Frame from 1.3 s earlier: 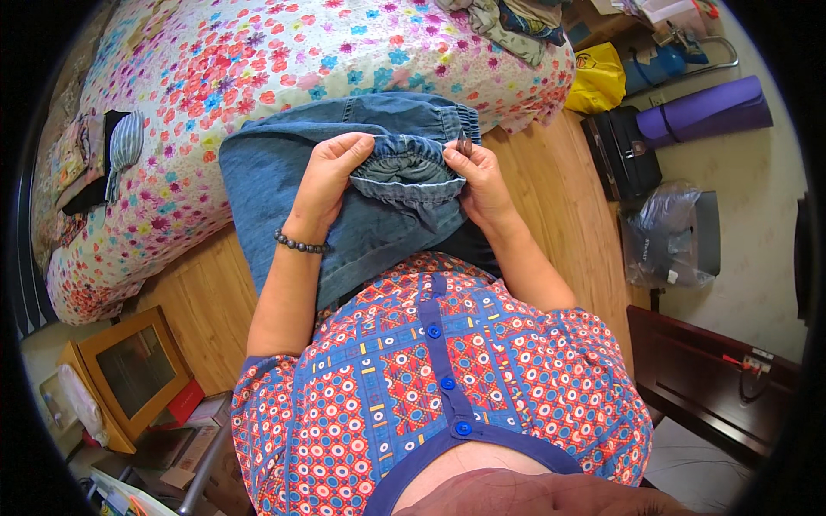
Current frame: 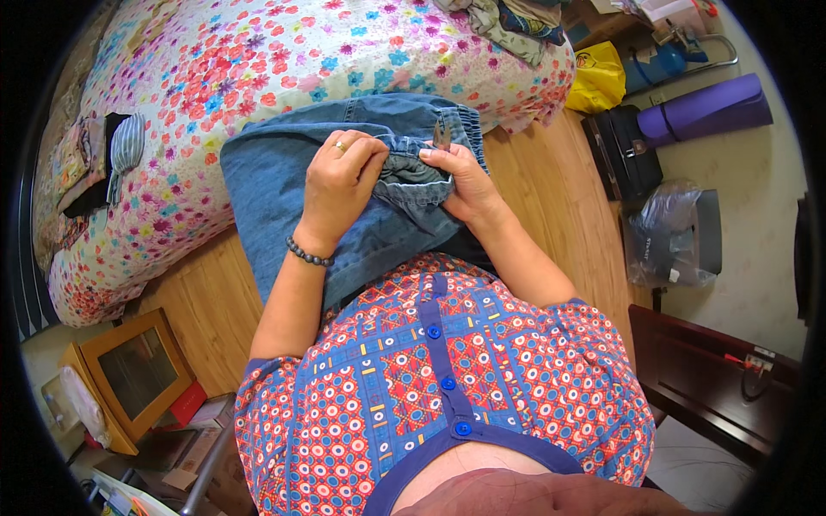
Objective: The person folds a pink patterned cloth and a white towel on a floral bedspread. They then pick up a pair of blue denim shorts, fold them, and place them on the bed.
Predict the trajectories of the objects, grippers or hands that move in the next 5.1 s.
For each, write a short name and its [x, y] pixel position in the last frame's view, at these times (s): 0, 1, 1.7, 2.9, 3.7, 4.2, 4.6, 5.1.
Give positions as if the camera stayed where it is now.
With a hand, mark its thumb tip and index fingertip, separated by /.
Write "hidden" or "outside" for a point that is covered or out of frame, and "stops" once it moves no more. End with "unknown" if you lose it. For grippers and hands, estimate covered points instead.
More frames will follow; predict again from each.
purple-handled thread snips: [441, 139] [443, 141] [443, 141] [414, 190] [406, 182] [428, 197] [446, 146] [446, 133]
left hand: [382, 152]/[381, 147] [380, 157]/[382, 150] [376, 152]/[380, 147] [377, 151]/[379, 149] [384, 155]/[384, 153] [377, 149]/[384, 147] [378, 145]/[387, 144] [399, 158]/[398, 149]
right hand: [425, 151]/[419, 149] [423, 151]/[419, 149] [423, 152]/[416, 148] [417, 158]/[397, 188] [405, 153]/[396, 185] [428, 161]/[412, 195] [422, 148]/[429, 135] [413, 142]/[421, 149]

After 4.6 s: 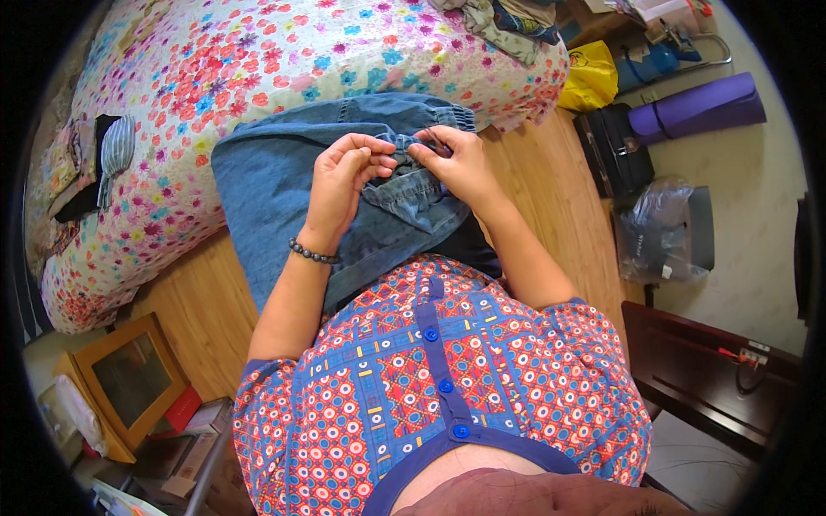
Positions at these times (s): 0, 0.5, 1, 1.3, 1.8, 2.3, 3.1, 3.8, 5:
purple-handled thread snips: [439, 146] [439, 133] [436, 135] [438, 134] [436, 134] [436, 136] [439, 138] [441, 136] [424, 189]
left hand: [370, 146]/[379, 145] [392, 159]/[390, 149] [381, 154]/[380, 156] [383, 155]/[383, 150] [387, 156]/[386, 156] [391, 160]/[389, 156] [385, 157]/[382, 153] [384, 163]/[381, 155] [390, 156]/[390, 155]
right hand: [415, 148]/[421, 135] [405, 143]/[413, 150] [402, 144]/[413, 150] [405, 144]/[416, 150] [403, 146]/[410, 150] [402, 147]/[410, 151] [406, 149]/[416, 152] [411, 148]/[420, 149] [419, 164]/[405, 186]

